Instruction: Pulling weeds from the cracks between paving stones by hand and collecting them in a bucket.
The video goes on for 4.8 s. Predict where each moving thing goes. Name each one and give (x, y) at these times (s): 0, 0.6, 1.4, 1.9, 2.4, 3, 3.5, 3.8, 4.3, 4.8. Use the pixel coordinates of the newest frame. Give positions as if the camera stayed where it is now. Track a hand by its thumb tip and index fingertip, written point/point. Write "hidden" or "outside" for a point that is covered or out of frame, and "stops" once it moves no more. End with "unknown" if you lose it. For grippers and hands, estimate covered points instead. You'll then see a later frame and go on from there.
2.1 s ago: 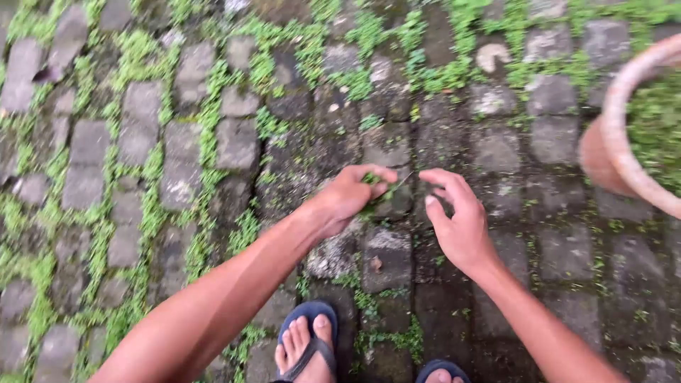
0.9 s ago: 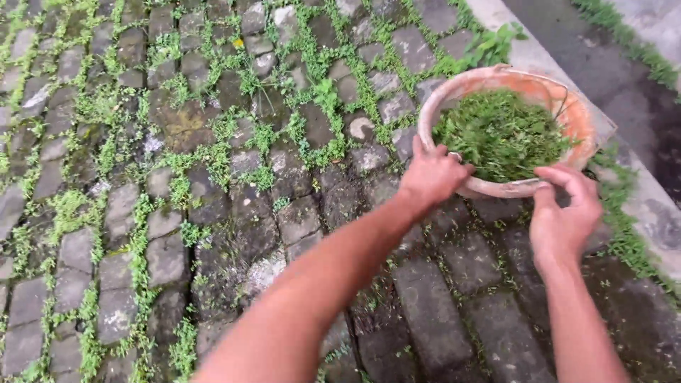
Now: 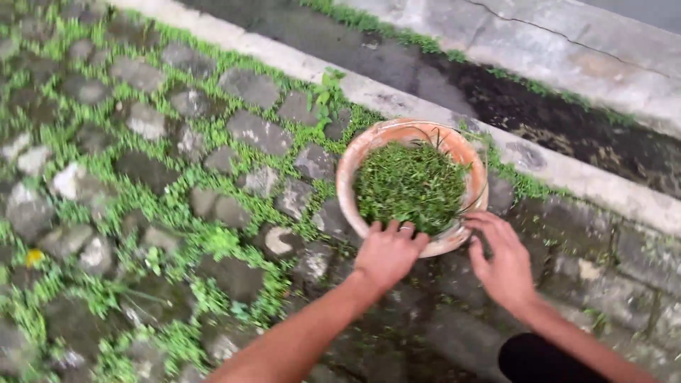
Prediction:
orange plastic bucket: (412, 188) (411, 187) (354, 99) (343, 108) (337, 109) stops
left hand: (417, 241)/(417, 244) (409, 250)/(415, 248) (357, 135)/(369, 131) (355, 153)/(371, 137) (497, 151)/(508, 125) (482, 156)/(493, 158) (460, 183)/(481, 177) (441, 179)/(458, 184) (489, 138)/(497, 114) (479, 178)/(476, 179)
right hand: (475, 239)/(464, 226) (425, 283)/(430, 247) (522, 211)/(505, 204) (557, 190)/(535, 183) (578, 226)/(569, 215) (558, 197)/(547, 192) (506, 166)/(508, 152) (511, 166)/(507, 162) (520, 189)/(515, 178) (513, 150)/(508, 139)

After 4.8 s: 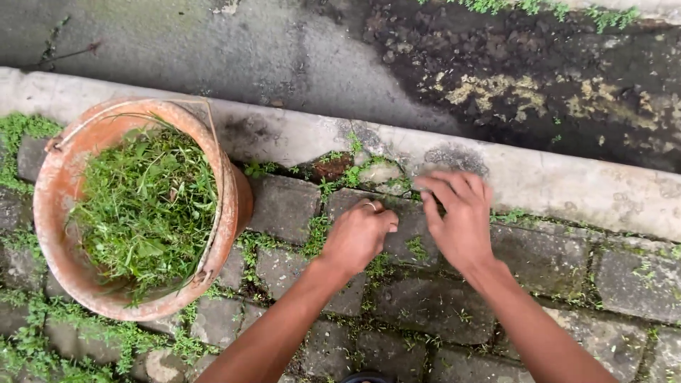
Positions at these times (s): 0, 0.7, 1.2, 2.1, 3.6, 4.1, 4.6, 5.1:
left hand: (391, 233)/(389, 233) (371, 199)/(370, 199) (358, 155)/(349, 134) (348, 195)/(340, 188) (369, 244)/(367, 248) (331, 187)/(325, 186) (364, 237)/(387, 222) (411, 181)/(407, 183)
right hand: (426, 194)/(415, 181) (392, 205)/(389, 205) (373, 156)/(379, 157) (372, 155)/(376, 154) (383, 217)/(379, 196) (372, 226)/(369, 231) (442, 215)/(450, 191) (461, 231)/(458, 220)

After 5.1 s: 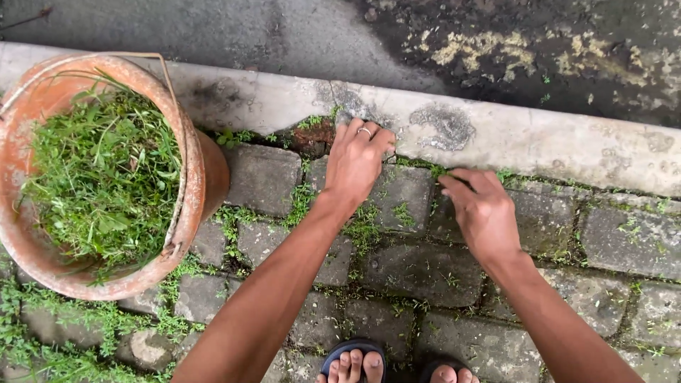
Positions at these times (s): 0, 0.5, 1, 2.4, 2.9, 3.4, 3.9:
left hand: (391, 145)/(388, 147) (365, 221)/(374, 225) (439, 185)/(437, 157) (452, 175)/(461, 174) (437, 179)/(470, 183) (469, 179)/(471, 174) (419, 208)/(428, 203)
right hand: (443, 194)/(440, 183) (443, 186)/(432, 185) (443, 224)/(432, 209) (486, 191)/(496, 171) (442, 240)/(431, 241) (482, 236)/(469, 226) (443, 205)/(450, 188)

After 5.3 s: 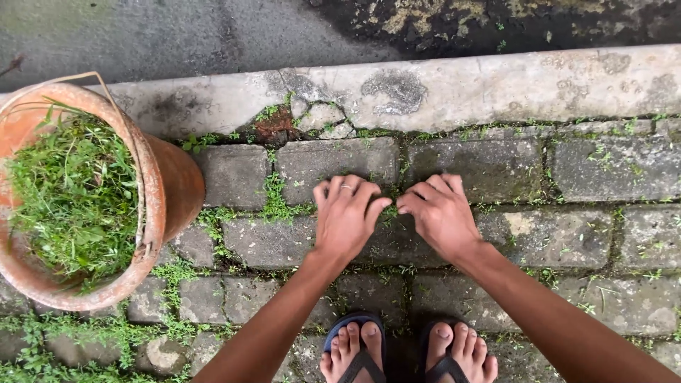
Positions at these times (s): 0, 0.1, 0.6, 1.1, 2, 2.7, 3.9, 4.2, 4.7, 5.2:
clump of pulled green weeds: (381, 211) (371, 199) (336, 189) (310, 175) (281, 189) (270, 196) stops
left hand: (389, 199)/(377, 195) (361, 193)/(367, 185) (390, 212)/(404, 204) (326, 195)/(323, 183) (349, 208)/(324, 166) (324, 210)/(328, 205) (300, 217)/(298, 218) (314, 241)/(319, 239) (307, 179)/(306, 156) (250, 246)/(258, 237)
right hand: (398, 205)/(405, 208) (393, 205)/(394, 210) (453, 158)/(428, 150) (393, 230)/(390, 209) (409, 144)/(388, 123) (356, 228)/(353, 213) (377, 206)/(362, 205) (308, 210)/(315, 210) (360, 154)/(330, 130) (311, 198)/(298, 167)

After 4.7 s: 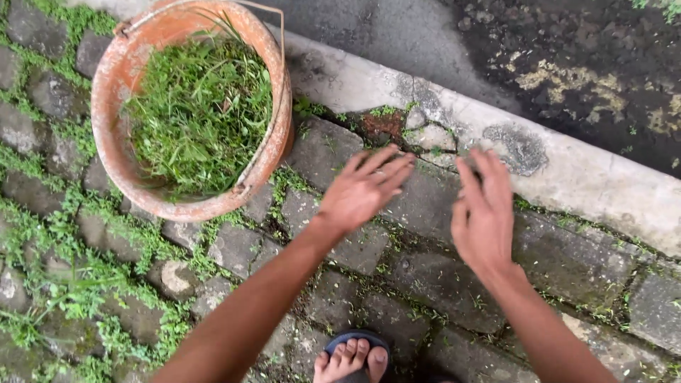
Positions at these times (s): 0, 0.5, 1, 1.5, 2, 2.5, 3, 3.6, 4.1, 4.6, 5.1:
orange plastic bucket: (191, 110) (191, 110) (191, 110) (191, 110) (191, 110) (191, 110) (191, 110) (191, 110) (191, 110) (193, 102) (122, 82)
left hand: (404, 192)/(412, 170) (338, 233)/(345, 227) (411, 144)/(404, 132) (404, 133)/(404, 140) (415, 148)/(422, 132) (424, 152)/(417, 152) (370, 132)/(371, 117) (378, 119)/(375, 123) (299, 214)/(310, 202) (291, 182)/(288, 210) (302, 214)/(290, 165)
right hand: (470, 194)/(455, 159) (403, 212)/(406, 178) (421, 213)/(418, 183) (476, 191)/(482, 167) (450, 155)/(454, 153) (425, 193)/(434, 181) (468, 170)/(470, 173) (402, 156)/(399, 157) (362, 110)/(364, 97) (343, 157)/(349, 146) (340, 216)/(334, 170)

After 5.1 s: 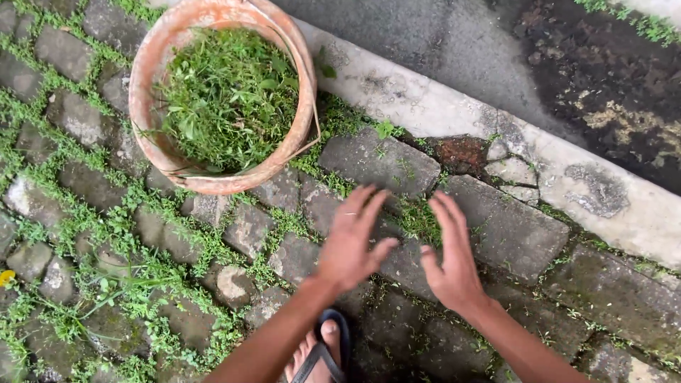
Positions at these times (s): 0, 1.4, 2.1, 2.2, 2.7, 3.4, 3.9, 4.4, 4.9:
left hand: (394, 240)/(386, 190) (253, 132)/(279, 99) (380, 241)/(389, 231) (389, 232)/(396, 218) (417, 227)/(415, 218) (393, 214)/(400, 206) (422, 200)/(434, 181) (441, 180)/(439, 182) (390, 152)/(376, 125)
right hand: (429, 245)/(429, 199) (409, 244)/(402, 221) (416, 213)/(418, 218) (417, 211)/(418, 218) (430, 218)/(423, 201) (429, 216)/(429, 214) (442, 260)/(407, 230) (484, 225)/(460, 212) (434, 242)/(418, 233)

